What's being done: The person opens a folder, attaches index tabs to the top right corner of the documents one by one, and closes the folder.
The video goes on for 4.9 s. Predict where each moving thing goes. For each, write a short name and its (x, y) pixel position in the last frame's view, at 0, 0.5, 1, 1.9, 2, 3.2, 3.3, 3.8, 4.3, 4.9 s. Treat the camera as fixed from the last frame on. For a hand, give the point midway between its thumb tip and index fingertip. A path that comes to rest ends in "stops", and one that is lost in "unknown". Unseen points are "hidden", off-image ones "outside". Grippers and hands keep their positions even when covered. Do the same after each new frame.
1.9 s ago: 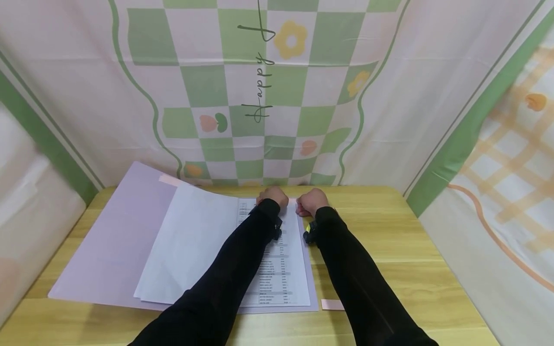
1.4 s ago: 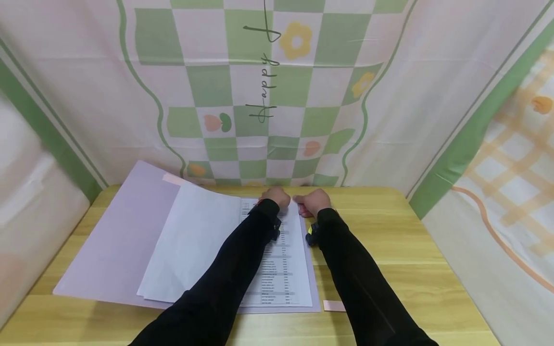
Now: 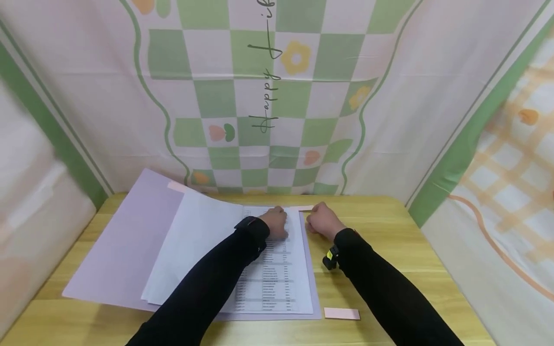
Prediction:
printed white sheet: (277, 263) (276, 273) (272, 257) (272, 257) (272, 257) (273, 257) (273, 256) (272, 257) (272, 255) (269, 252)
left hand: (295, 226) (297, 250) (291, 281) (289, 301) (289, 300) (284, 292) (283, 292) (290, 304) (309, 289) (302, 270)
right hand: (320, 216) (310, 244) (308, 277) (312, 293) (312, 292) (317, 293) (316, 294) (312, 296) (313, 299) (303, 291)

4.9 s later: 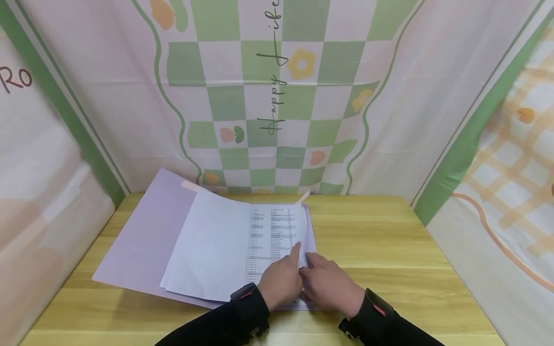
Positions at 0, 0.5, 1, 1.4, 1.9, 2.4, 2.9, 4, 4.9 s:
printed white sheet: (277, 246) (270, 245) (269, 241) (257, 243) (235, 247) (222, 244) (213, 246) (212, 242) (212, 242)
pink index tab: (303, 197) (288, 194) (271, 187) (238, 191) (209, 194) (194, 185) (188, 189) stops
left hand: (308, 264) (303, 274) (290, 271) (265, 272) (232, 266) (207, 261) (194, 266) (251, 299) (250, 298)
right hand: (309, 283) (304, 281) (304, 283) (304, 284) (304, 285) (304, 284) (304, 284) (304, 281) (252, 246)

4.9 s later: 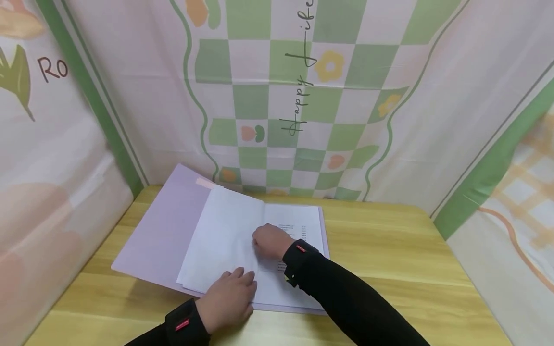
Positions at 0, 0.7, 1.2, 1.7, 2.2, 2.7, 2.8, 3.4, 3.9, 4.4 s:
right hand: (266, 247) (271, 218) (272, 209) (268, 245) (272, 221) (270, 248) (271, 257) (265, 299) (265, 311) (261, 328)

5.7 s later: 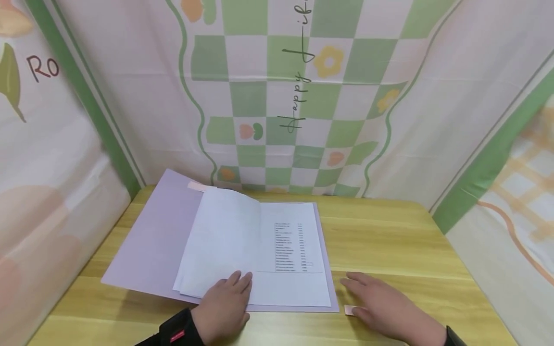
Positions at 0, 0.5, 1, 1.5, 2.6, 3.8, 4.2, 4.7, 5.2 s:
pad of pink index tabs: (351, 310) (364, 314) (362, 323) (342, 331) (303, 292) (298, 289) (298, 289) (295, 291) (294, 292)
left hand: (261, 305) (261, 305) (261, 303) (263, 307) (311, 291) (306, 292) (308, 294) (308, 296) (308, 298)
right hand: (355, 299) (380, 325) (378, 334) (355, 338) (314, 304) (309, 299) (313, 298) stops

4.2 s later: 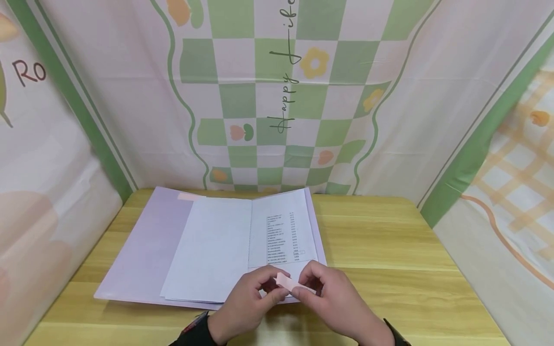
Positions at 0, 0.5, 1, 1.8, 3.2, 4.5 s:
pink index tab: hidden (292, 287) (293, 289) (303, 282) (343, 265) (345, 262)
left hand: (300, 289) (301, 291) (300, 293) (295, 287) (366, 337) (371, 321)
right hand: (305, 292) (306, 293) (308, 294) (320, 289) (359, 271) (360, 267)

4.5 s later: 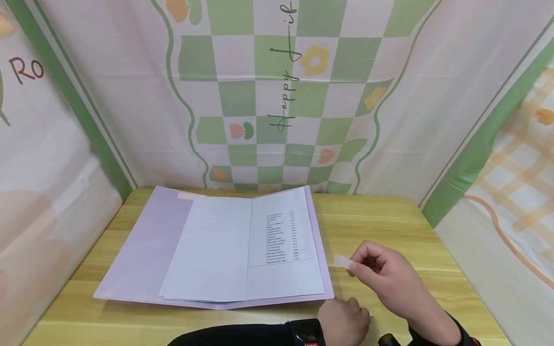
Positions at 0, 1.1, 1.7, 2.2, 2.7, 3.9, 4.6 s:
pink index tab: (345, 262) (348, 243) (306, 186) (298, 195) (299, 201) (301, 205) (302, 206)
left hand: (370, 321) (360, 321) (298, 220) (298, 211) (298, 215) (302, 205) (302, 206)
right hand: (360, 268) (362, 244) (321, 188) (309, 198) (313, 203) stops

